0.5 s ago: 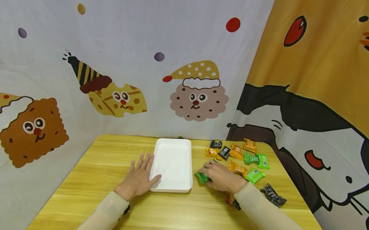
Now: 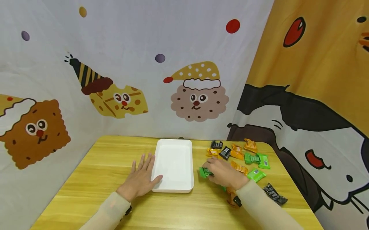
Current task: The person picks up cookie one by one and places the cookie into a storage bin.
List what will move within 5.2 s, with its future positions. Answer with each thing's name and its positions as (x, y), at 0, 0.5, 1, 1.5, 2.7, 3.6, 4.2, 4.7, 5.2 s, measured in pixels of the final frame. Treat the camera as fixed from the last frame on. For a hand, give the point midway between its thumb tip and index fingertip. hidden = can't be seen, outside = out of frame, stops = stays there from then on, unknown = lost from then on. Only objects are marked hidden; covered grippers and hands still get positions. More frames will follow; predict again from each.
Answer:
green wrapped cookie: (205, 172) (197, 155) (177, 150) (168, 151) stops
right hand: (206, 173) (197, 156) (179, 152) (173, 154) (174, 156) (196, 161) (220, 179) (229, 201) (228, 201)

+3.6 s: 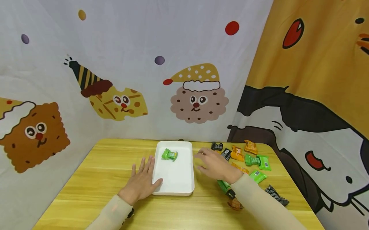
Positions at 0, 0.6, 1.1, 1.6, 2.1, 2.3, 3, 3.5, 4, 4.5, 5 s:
orange wrapped cookie: (235, 204) (235, 204) (235, 204) (233, 200) (232, 198) (232, 198) (224, 194) (213, 185) (198, 168) (187, 157) (183, 152)
right hand: (196, 162) (221, 181) (230, 203) (229, 203) (227, 201) (227, 201) (221, 195) (209, 186) (195, 170) (184, 159) (181, 155)

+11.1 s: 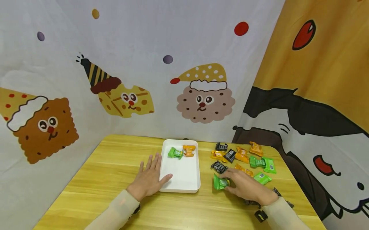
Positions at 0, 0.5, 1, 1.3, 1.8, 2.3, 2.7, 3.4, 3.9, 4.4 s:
green wrapped cookie: (220, 183) (215, 174) (203, 165) (198, 164) (192, 162) (186, 160) (181, 159) (171, 162) stops
right hand: (223, 185) (217, 175) (205, 167) (199, 165) (194, 162) (188, 162) (184, 161) (175, 163) stops

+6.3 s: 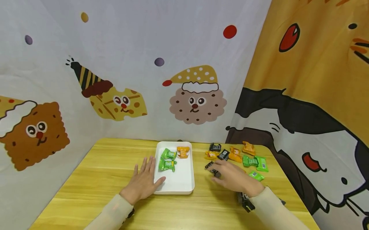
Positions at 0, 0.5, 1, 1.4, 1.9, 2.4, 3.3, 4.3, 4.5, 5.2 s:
black wrapped cookie: (243, 198) (243, 198) (243, 198) (243, 198) (245, 196) (245, 196) (244, 197) (235, 197) (232, 196) (222, 190)
right hand: (210, 176) (220, 182) (230, 188) (235, 193) (239, 198) (240, 198) (238, 198) (231, 199) (228, 197) (218, 191)

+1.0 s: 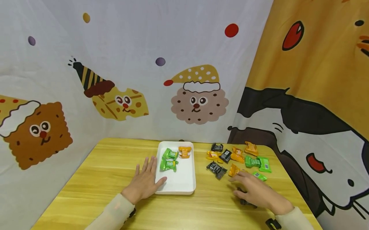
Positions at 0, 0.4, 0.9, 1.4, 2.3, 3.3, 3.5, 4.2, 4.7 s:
black wrapped cookie: (247, 200) (247, 200) (247, 197) (246, 197) (245, 198) (236, 198) (234, 197) (223, 190) (218, 186)
right hand: (231, 189) (236, 194) (241, 199) (242, 199) (240, 199) (232, 199) (230, 198) (220, 192) (215, 187)

